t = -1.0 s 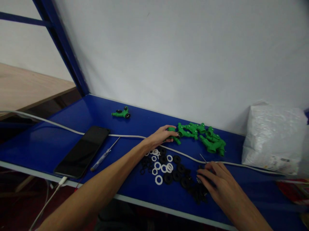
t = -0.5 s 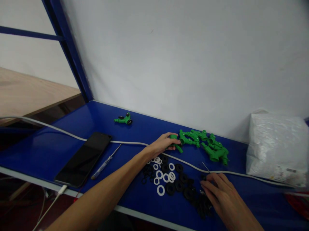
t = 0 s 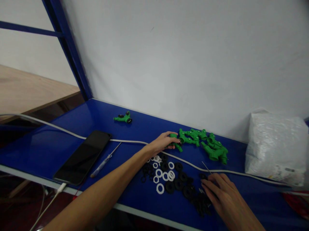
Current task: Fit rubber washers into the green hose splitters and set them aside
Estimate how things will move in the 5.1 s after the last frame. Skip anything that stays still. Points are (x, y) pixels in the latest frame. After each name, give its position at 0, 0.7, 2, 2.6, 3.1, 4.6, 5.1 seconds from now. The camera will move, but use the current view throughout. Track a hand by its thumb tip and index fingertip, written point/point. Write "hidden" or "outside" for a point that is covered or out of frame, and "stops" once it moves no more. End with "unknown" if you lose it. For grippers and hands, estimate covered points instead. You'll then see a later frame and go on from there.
red-handled screwdriver: (209, 170) (209, 170) (209, 170) (209, 170) (209, 170) (209, 170) (220, 184)
small metal screw: hidden (200, 189) (176, 142) (176, 143) (175, 143) hidden hidden
left hand: (180, 142)/(180, 135) (178, 134)/(180, 137) (176, 136)/(181, 139) (176, 136)/(181, 139) (176, 136)/(181, 139) (184, 141)/(182, 135) (181, 140)/(180, 134)
right hand: (206, 185)/(200, 182) (202, 179)/(198, 179) (177, 143)/(177, 143) (177, 143)/(177, 143) (175, 142)/(176, 144) (224, 172)/(223, 170) (221, 188)/(222, 186)

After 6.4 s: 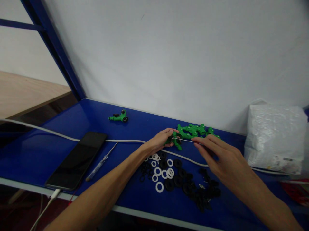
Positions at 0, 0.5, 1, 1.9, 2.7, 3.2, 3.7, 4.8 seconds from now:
red-handled screwdriver: (195, 142) (194, 142) (182, 138) (181, 137) (184, 136) (186, 137) (190, 137) (187, 136)
right hand: (198, 144)/(190, 140) (195, 143)/(188, 140) (194, 141)/(179, 136) (189, 135)/(185, 135) (189, 134)/(186, 136) (191, 133)/(187, 136) (197, 143)/(186, 140) (194, 143)/(182, 136)

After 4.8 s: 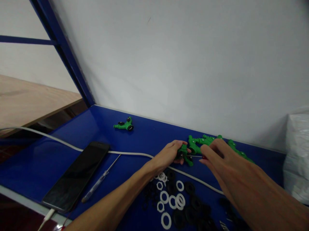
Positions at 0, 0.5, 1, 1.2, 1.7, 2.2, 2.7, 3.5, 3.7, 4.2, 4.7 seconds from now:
right hand: (214, 169)/(196, 156) (220, 170)/(200, 155) (217, 168)/(198, 153) (222, 173)/(198, 158) (225, 181)/(201, 156) (229, 183)/(201, 156) (222, 171)/(199, 152) (228, 173)/(197, 155) (222, 172)/(199, 163) (226, 175)/(199, 155) (228, 176)/(198, 157)

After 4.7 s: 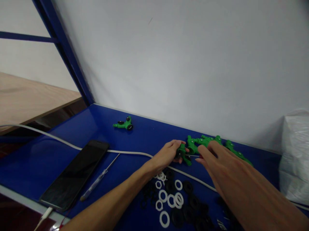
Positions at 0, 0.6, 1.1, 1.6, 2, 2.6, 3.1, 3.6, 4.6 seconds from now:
right hand: (225, 174)/(197, 156) (226, 175)/(197, 159) (223, 175)/(195, 154) (223, 174)/(194, 151) (224, 174)/(195, 156) (226, 174)/(199, 158) (227, 172)/(199, 153) (227, 173)/(199, 151) (222, 168)/(199, 155)

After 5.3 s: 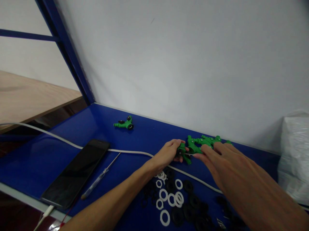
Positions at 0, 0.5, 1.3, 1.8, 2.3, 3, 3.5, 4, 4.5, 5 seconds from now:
green hose splitter: (182, 152) (182, 152) (184, 150) (185, 147) (189, 148) (191, 155) (205, 158) (200, 162) (202, 165) (204, 164)
red-handled screwdriver: (198, 155) (202, 156) (227, 182) (256, 227) (245, 212) stops
left hand: (181, 139)/(186, 144) (179, 139)/(186, 143) (184, 138)/(187, 140) (190, 141)/(188, 139) (192, 139)/(192, 140) (195, 143)/(193, 143) (182, 141)/(178, 145) (162, 187)/(159, 181) (178, 195)/(174, 182) (172, 186)/(170, 175)
right hand: (221, 169)/(199, 156) (222, 175)/(200, 153) (228, 180)/(229, 185) outside unknown

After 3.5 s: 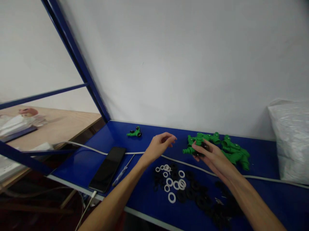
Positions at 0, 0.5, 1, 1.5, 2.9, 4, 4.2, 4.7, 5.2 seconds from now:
green hose splitter: (195, 149) (192, 152) (193, 154) (194, 153) (189, 156) (187, 156) (186, 157) (185, 157) (187, 160)
black rubber O-ring: hidden hidden hidden hidden (161, 179) (172, 159) (185, 143) (187, 143) (188, 144)
left hand: (176, 139)/(176, 142) (167, 176)/(166, 173) (179, 179)/(176, 172) (173, 172)/(172, 167) (163, 178)/(163, 180) (172, 153)/(171, 154) (185, 139)/(184, 141) (187, 142)/(188, 142) (188, 142)/(191, 147)
right hand: (193, 146)/(195, 146) (190, 148)/(191, 148) (190, 150)/(191, 149) (191, 149)/(192, 148) (190, 148)/(187, 149) (189, 149)/(185, 151) (187, 149)/(183, 148) (184, 149)/(181, 146) (187, 146)/(183, 145)

